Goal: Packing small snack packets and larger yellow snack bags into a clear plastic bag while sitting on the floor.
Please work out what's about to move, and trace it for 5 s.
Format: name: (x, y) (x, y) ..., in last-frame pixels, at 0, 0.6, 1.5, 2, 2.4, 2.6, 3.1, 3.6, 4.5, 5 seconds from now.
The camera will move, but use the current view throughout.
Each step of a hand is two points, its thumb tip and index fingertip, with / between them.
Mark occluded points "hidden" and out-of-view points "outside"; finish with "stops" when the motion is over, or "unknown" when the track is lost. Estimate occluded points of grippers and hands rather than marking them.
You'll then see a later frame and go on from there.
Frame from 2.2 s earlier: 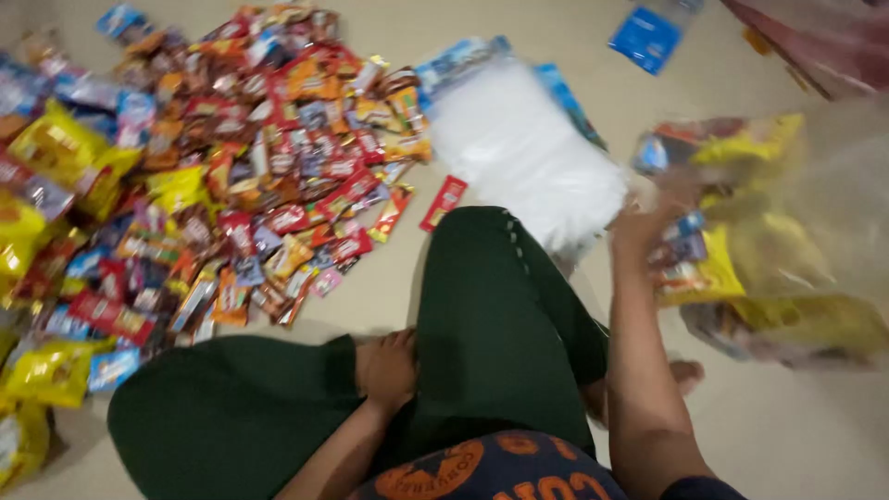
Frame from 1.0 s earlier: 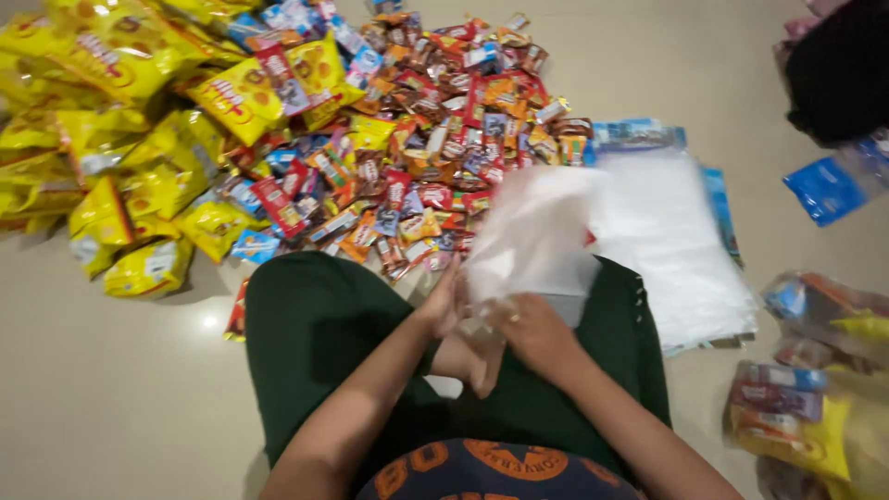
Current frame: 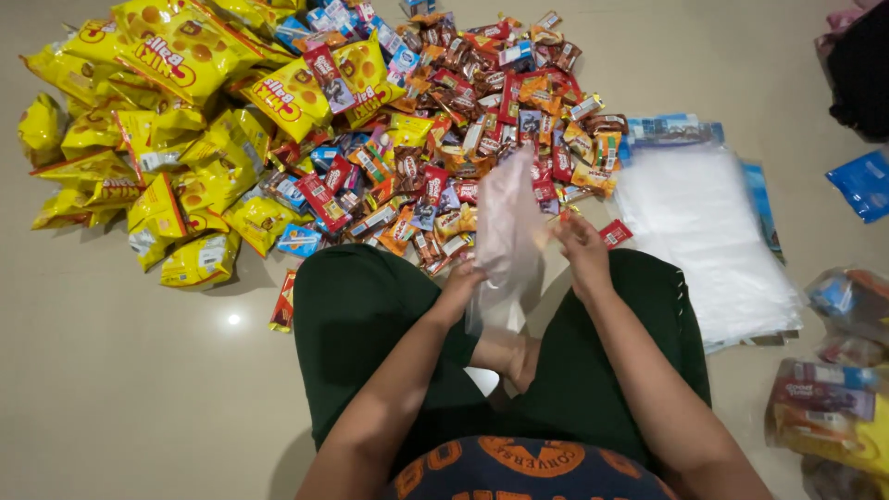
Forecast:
clear plastic bag: (506, 243) (519, 233) (493, 260) (496, 256) (502, 271) (503, 269) (499, 266) (496, 262) (512, 256) (494, 264)
red cookie packet: (613, 233) (613, 233) (613, 233) (613, 234) (577, 211) (548, 190) (474, 246) (469, 255) (481, 259) (469, 251)
left hand: (494, 275)/(495, 270) (481, 262)/(469, 242) (445, 252)/(447, 243) (441, 250)/(429, 237) (450, 257)/(453, 243) (469, 258)/(447, 237) (469, 269)/(459, 228) (469, 272)/(459, 232) (454, 274)/(456, 230) (456, 295)/(452, 241)
right hand: (554, 229)/(569, 215) (552, 226)/(564, 221) (555, 202)/(547, 215) (567, 238)/(590, 237) (576, 207)/(572, 204) (549, 192)/(557, 171) (471, 255)/(486, 250) (514, 251)/(503, 226) (564, 229)/(548, 217) (518, 220)/(515, 218)

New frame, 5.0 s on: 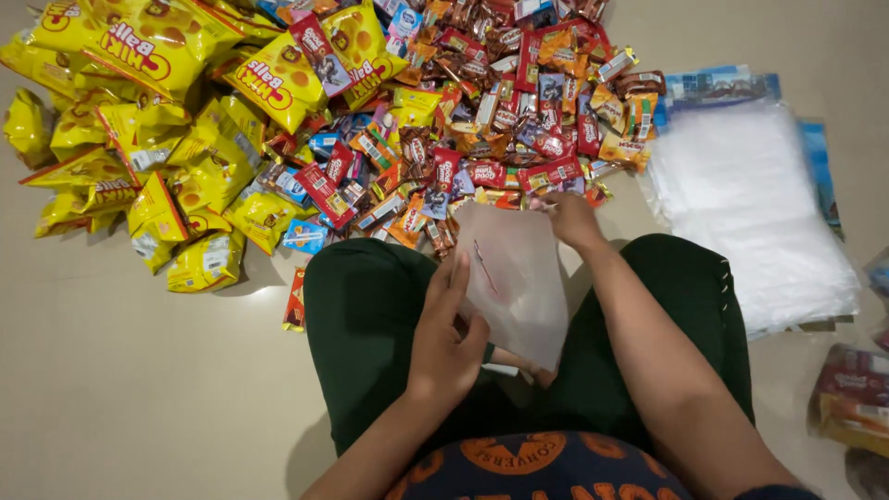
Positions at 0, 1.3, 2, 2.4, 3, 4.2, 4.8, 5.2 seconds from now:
clear plastic bag: (514, 282) (514, 260) (510, 241) (506, 242) (510, 290) (495, 288) (511, 280) (504, 286)
orange-red wafer bar: (594, 196) (594, 196) (594, 196) (594, 196) (594, 196) (599, 197) (639, 166) (534, 282)
left hand: (472, 315)/(465, 256) (484, 286)/(466, 234) (486, 286)/(460, 213) (481, 288)/(456, 214) (487, 340)/(484, 257) (484, 333)/(470, 257) (502, 303)/(482, 245) (522, 316)/(483, 244)
right hand: (539, 204)/(535, 201) (537, 167)/(552, 152) (585, 161)/(592, 159) (536, 247)/(534, 222) (578, 188)/(583, 162) (557, 229)/(585, 208) (663, 186)/(636, 151) (528, 272)/(530, 255)

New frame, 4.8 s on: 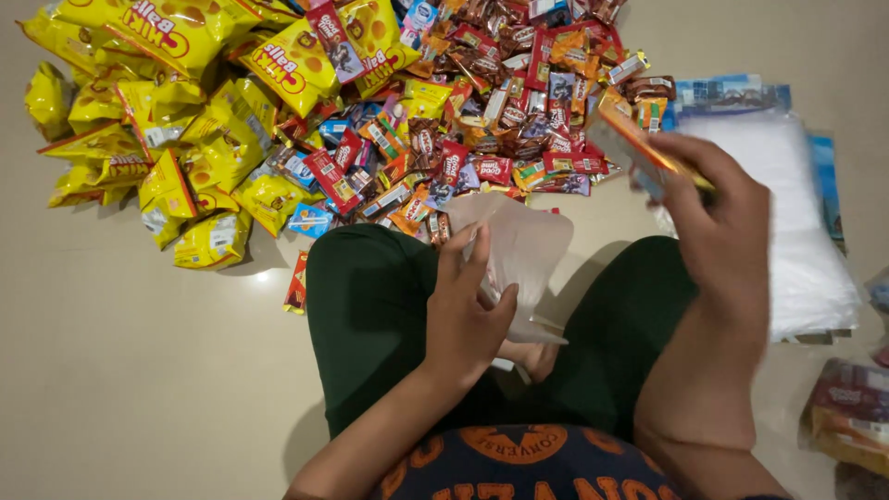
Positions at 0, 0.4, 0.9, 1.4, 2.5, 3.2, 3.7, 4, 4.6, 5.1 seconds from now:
clear plastic bag: (517, 264) (510, 269) (508, 286) (530, 294) (556, 321) (545, 311) (539, 307) (531, 321) (535, 313) (537, 307)
orange-red wafer bar: (650, 150) (539, 251) (502, 277) (512, 270) (522, 284) (512, 274) hidden hidden hidden hidden
brown snack packet: hidden hidden hidden hidden hidden (562, 136) (529, 282) (507, 279) stops
left hand: (507, 287)/(491, 227) (526, 300)/(492, 226) (501, 314)/(481, 244) (471, 336)/(493, 269) (487, 324)/(510, 272) (490, 310)/(508, 258) (494, 300)/(509, 234) (476, 327)/(495, 260) stops
right hand: (673, 177)/(648, 141) (535, 251)/(538, 235) (506, 269)/(520, 265) (566, 264)/(532, 243) (587, 162)/(581, 156) (566, 146)/(571, 133) (547, 310)/(548, 243) (588, 318)/(566, 294) (609, 307)/(587, 277) (611, 298)/(585, 264)

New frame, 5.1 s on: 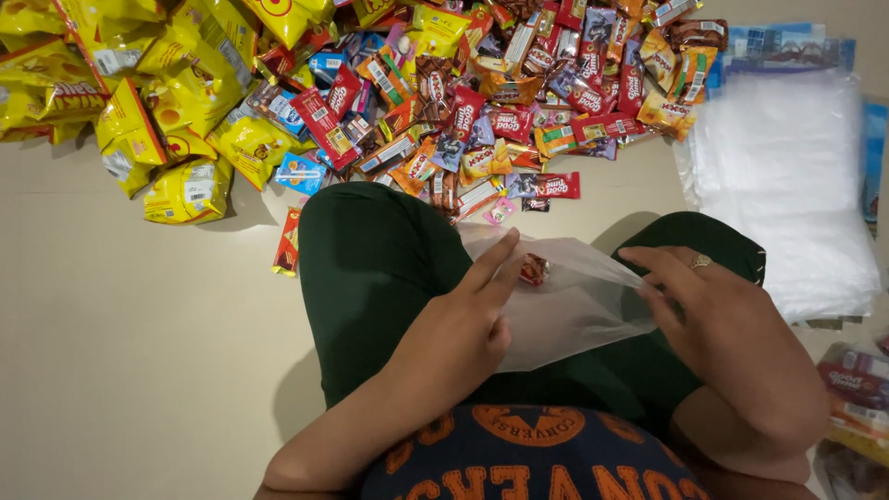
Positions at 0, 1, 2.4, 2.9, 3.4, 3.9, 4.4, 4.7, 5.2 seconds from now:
clear plastic bag: (563, 303) (557, 279) (557, 318) (525, 331) (520, 274) (513, 264) (550, 306) (551, 316) (562, 270)
brown snack packet: (532, 269) (523, 256) (547, 303) (525, 286) hidden hidden hidden hidden hidden
small blue milk carton: (300, 174) (300, 174) (677, 397) (584, 389) (528, 295) hidden hidden hidden hidden
left hand: (496, 324)/(524, 252) (513, 291)/(511, 219) (635, 360)/(663, 347) (503, 332)/(485, 252) (511, 294)/(508, 245) (492, 276)/(505, 229) (496, 340)/(522, 314) (503, 321)/(516, 304) (479, 247)/(506, 228)
right hand: (647, 296)/(621, 255) (642, 267)/(631, 223) (647, 373)/(703, 266) (585, 400)/(620, 342) (546, 276)/(558, 234) (524, 281)/(534, 251) (601, 307)/(595, 293) (601, 313)/(584, 294) (659, 246)/(628, 230)

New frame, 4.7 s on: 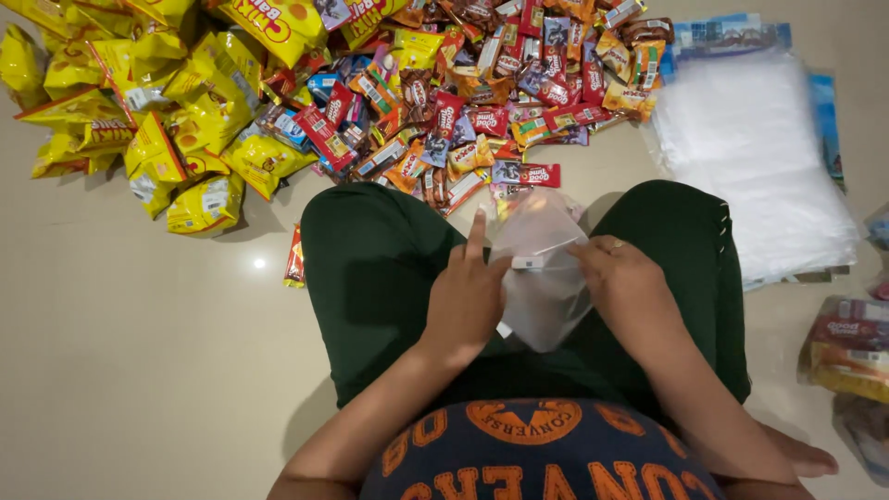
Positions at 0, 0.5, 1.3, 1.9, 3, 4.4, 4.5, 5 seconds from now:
clear plastic bag: (539, 271) (540, 221) (480, 183) (519, 204) (507, 218) (564, 146) (671, 106) outside
small blue milk carton: hidden hidden hidden hidden (468, 206) (522, 209) (551, 148) outside
yellow Chiki Balls bag: (369, 14) (369, 14) outside outside (570, 270) (552, 177) (635, 139) outside
left hand: (495, 278)/(504, 261) (466, 211)/(488, 194) (437, 216)/(448, 186) (469, 223)/(479, 179) (482, 285)/(469, 200) (485, 178)/(440, 116) (471, 206)/(441, 165) (524, 252)/(531, 236)
right hand: (585, 265)/(567, 250) (621, 186)/(592, 174) outside outside (596, 288)/(619, 270) (600, 164)/(599, 147) (712, 142)/(700, 142) outside

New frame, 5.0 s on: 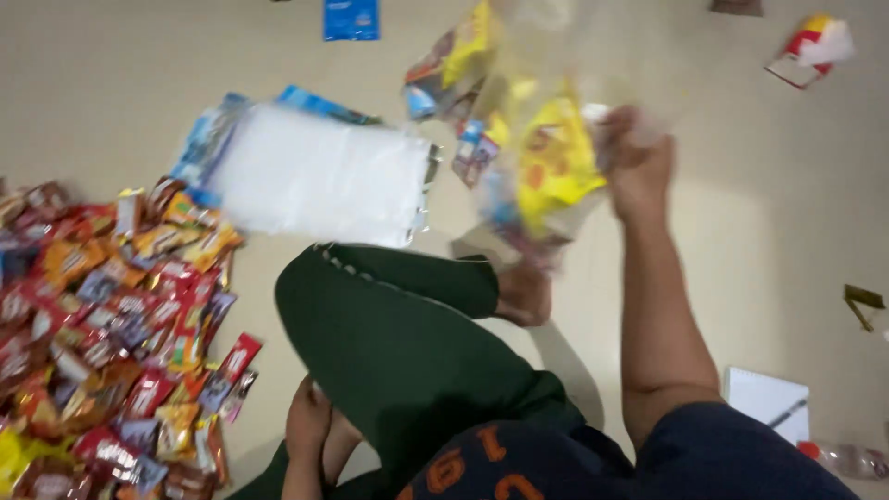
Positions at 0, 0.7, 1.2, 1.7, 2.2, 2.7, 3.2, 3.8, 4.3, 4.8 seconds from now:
clear plastic bag: (549, 153) (664, 93) (674, 71) hidden hidden hidden hidden hidden hidden hidden
clear plastic bag: hidden hidden hidden (325, 149) (328, 155) (311, 162) (231, 364) (170, 387) (197, 391) (185, 388)
left hand: (320, 393)/(313, 372) (473, 345)/(464, 314) (448, 308)/(441, 289) (353, 401)/(349, 391) (360, 382)/(353, 375) (361, 383)/(354, 374) (242, 400)/(244, 390) (206, 442)/(189, 457) (226, 425)/(196, 420) (175, 439)/(171, 440)
right hand: (628, 113)/(611, 129) (722, 79)/(716, 92) (597, 35)/(598, 32) (350, 194)/(347, 174) (374, 181)/(376, 194) (341, 171)/(340, 170) (286, 326)/(281, 326) (255, 310)/(234, 310) (190, 451)/(185, 426) (194, 386)/(200, 374)

